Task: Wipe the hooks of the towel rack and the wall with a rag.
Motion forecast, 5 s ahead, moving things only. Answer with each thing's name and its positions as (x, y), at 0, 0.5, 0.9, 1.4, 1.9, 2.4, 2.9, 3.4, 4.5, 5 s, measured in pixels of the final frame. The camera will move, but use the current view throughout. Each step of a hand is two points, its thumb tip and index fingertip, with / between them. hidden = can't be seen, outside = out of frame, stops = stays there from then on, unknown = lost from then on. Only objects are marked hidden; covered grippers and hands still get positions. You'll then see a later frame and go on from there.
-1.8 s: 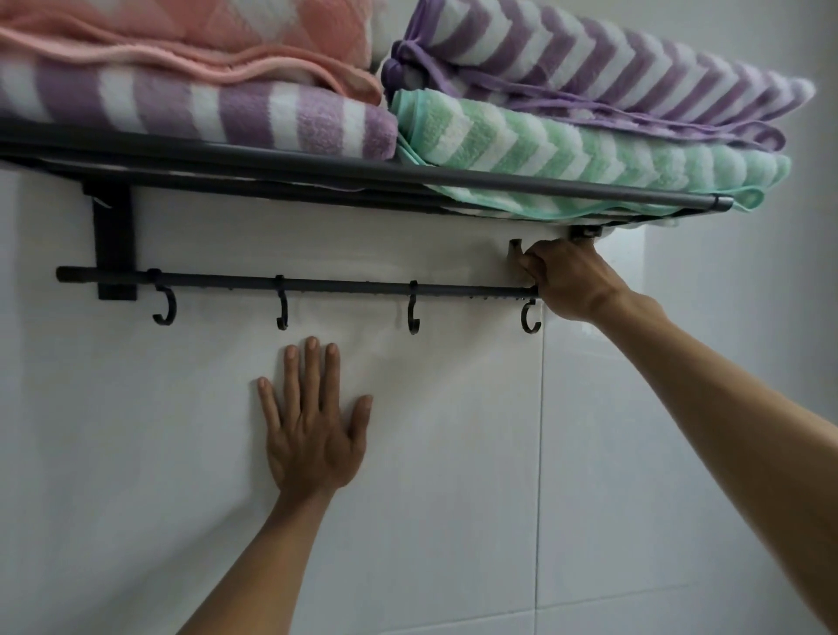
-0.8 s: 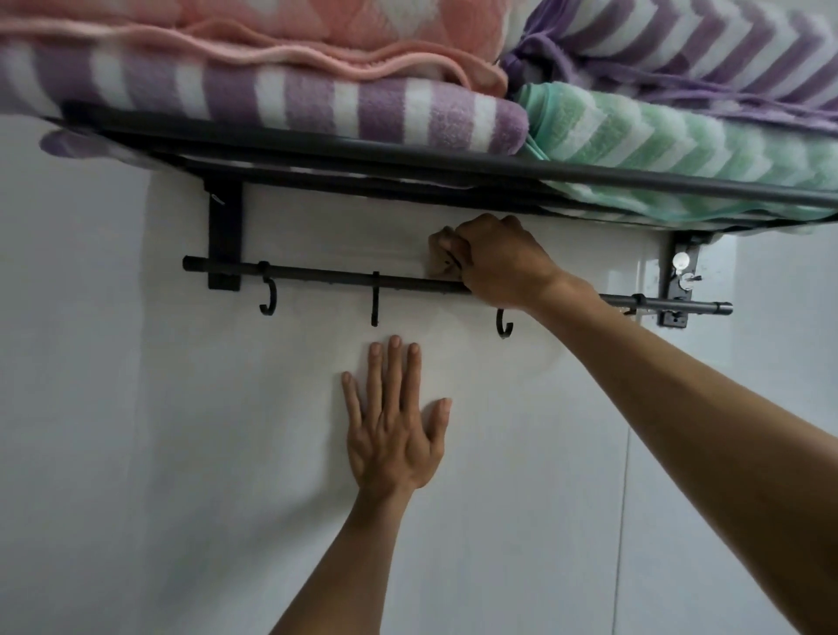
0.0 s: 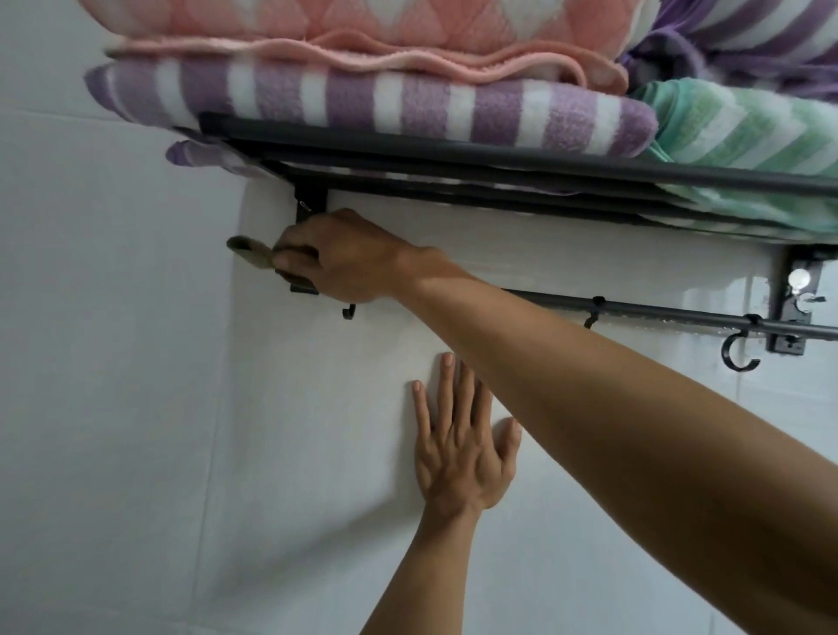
tan cleaning rag: (268, 257) (368, 265) (487, 280) (641, 298) (740, 307) outside (802, 364) (810, 360) (828, 347) (810, 349)
left hand: (515, 428)/(478, 375) (513, 417)/(480, 360) stops
right hand: (280, 253)/(293, 277) (370, 259)/(372, 276) (493, 266)/(487, 285) (656, 292)/(638, 301) (751, 289)/(738, 304) outside (813, 367)/outside (825, 370)/outside (829, 367)/outside (829, 369)/outside

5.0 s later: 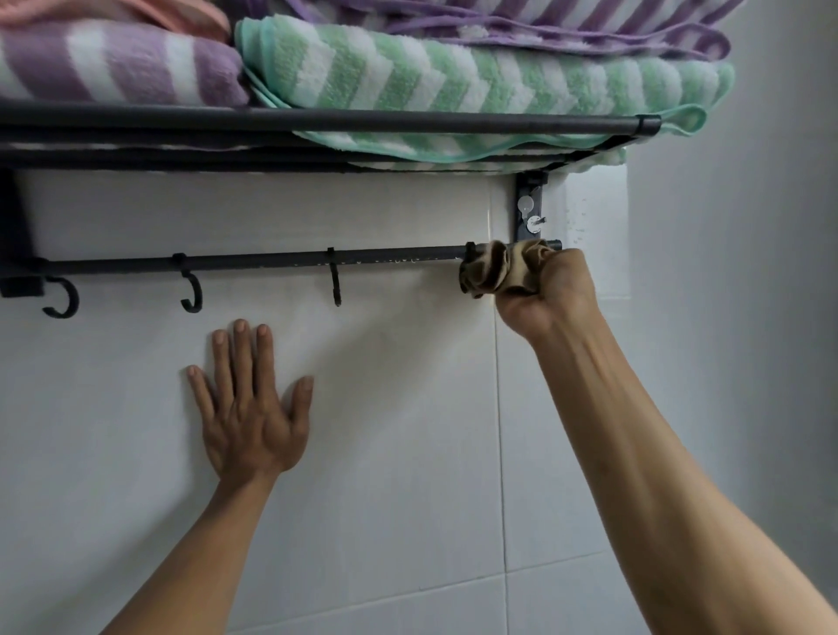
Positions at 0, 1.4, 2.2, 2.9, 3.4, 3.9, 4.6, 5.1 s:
tan cleaning rag: (504, 268) (379, 275) (387, 277) (383, 283) (280, 348) (244, 319) (194, 307) (207, 296)
left hand: (301, 378)/(253, 330) (300, 381)/(253, 332) (298, 378)/(252, 332) (298, 380)/(251, 333) (293, 385)/(255, 332) (299, 401)/(253, 340) (260, 383)/(242, 348) (284, 402)/(267, 355)
right hand: (520, 283)/(538, 256) (391, 284)/(399, 259) (391, 278)/(389, 256) (382, 304)/(393, 289) (288, 355)/(295, 320) (246, 323)/(256, 317) (201, 289)/(195, 288) (215, 312)/(200, 298)

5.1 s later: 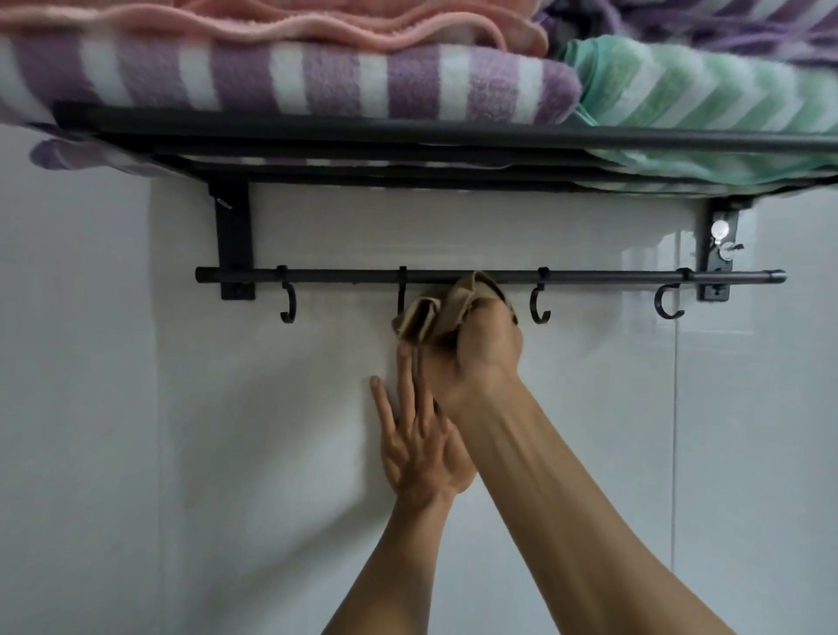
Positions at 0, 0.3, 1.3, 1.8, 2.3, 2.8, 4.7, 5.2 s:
tan cleaning rag: (452, 309) (483, 312) (452, 320) (317, 344) (345, 315) (289, 325) hidden (298, 296)
left hand: (458, 419)/(430, 369) (465, 420)/(430, 350) (413, 395)/(387, 344) (318, 422)/(287, 375) (313, 414)/(283, 363) (307, 415)/(285, 368) unknown
right hand: (443, 325)/(462, 311) (471, 310)/(483, 289) (443, 321)/(458, 307) (327, 336)/(321, 312) (344, 303)/(347, 286) (303, 308)/(296, 296) unknown

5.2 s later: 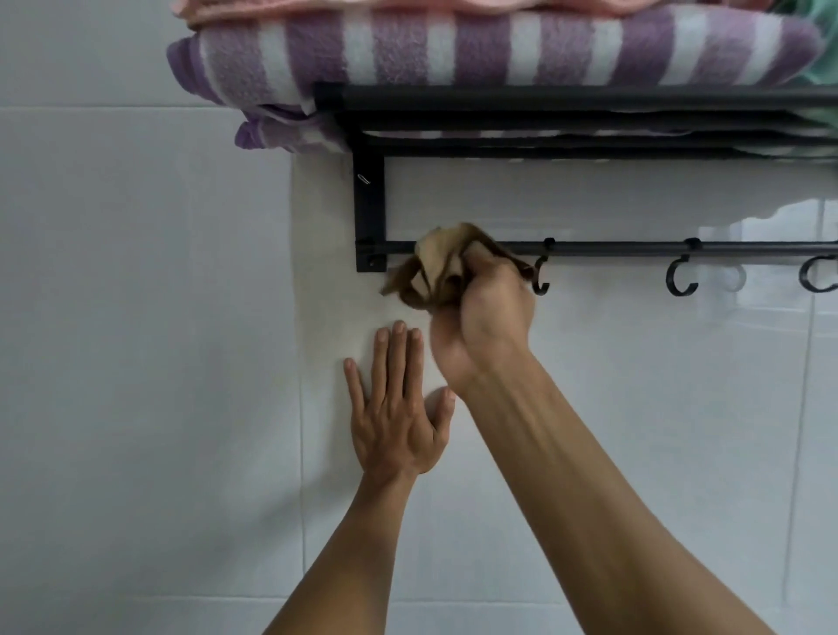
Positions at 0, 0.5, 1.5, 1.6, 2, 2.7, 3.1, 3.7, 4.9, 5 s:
tan cleaning rag: (448, 266) (473, 287) (770, 350) (770, 355) (658, 338) (406, 330) (423, 407) (526, 405) (655, 499) (596, 493)
left hand: (445, 390)/(409, 331) (445, 383)/(408, 338) (461, 424)/(425, 377) (460, 425)/(423, 379) (459, 425)/(423, 378) (413, 435)/(380, 399) (400, 455)/(372, 427) (416, 476)/(394, 439) (421, 505)/(401, 464) (417, 505)/(401, 465)
right hand: (452, 267)/(449, 250) (485, 283)/(477, 258) (710, 345)/(757, 306) (709, 339)/(761, 303) (621, 326)/(640, 286) (374, 359)/(357, 314) (392, 446)/(374, 406) (501, 422)/(515, 377) (638, 499)/(647, 464) (574, 496)/(585, 458)

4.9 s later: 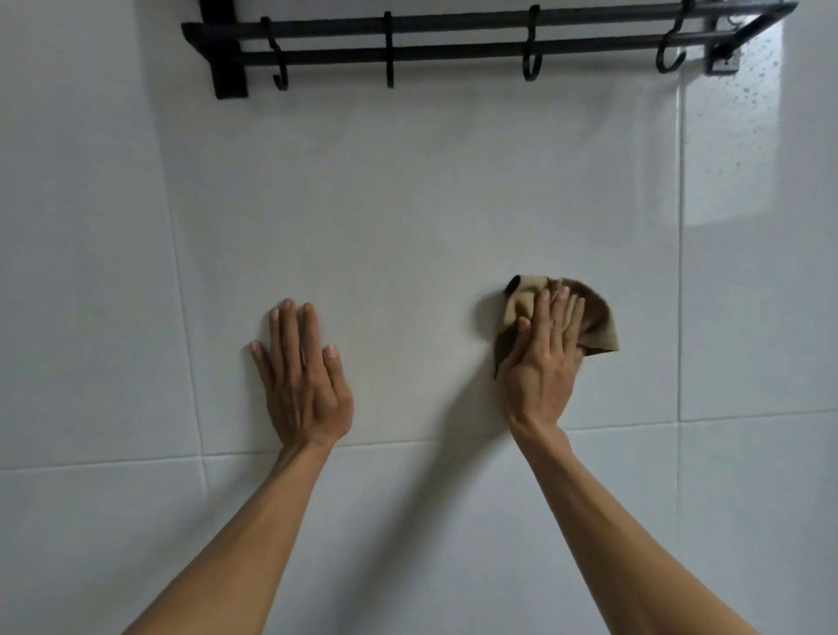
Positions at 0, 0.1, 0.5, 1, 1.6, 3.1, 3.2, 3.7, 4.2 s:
tan cleaning rag: (554, 321) (495, 319) (327, 331) (289, 367) (293, 452) hidden hidden outside outside
left hand: (320, 347)/(299, 309) (316, 347)/(298, 309) (293, 347)/(251, 305) (263, 381)/(260, 354) (267, 396)/(290, 402) unknown
right hand: (534, 317)/(549, 294) (470, 319)/(486, 293) (308, 342)/(325, 309) (275, 391)/(272, 357) (309, 431)/(320, 400) unknown

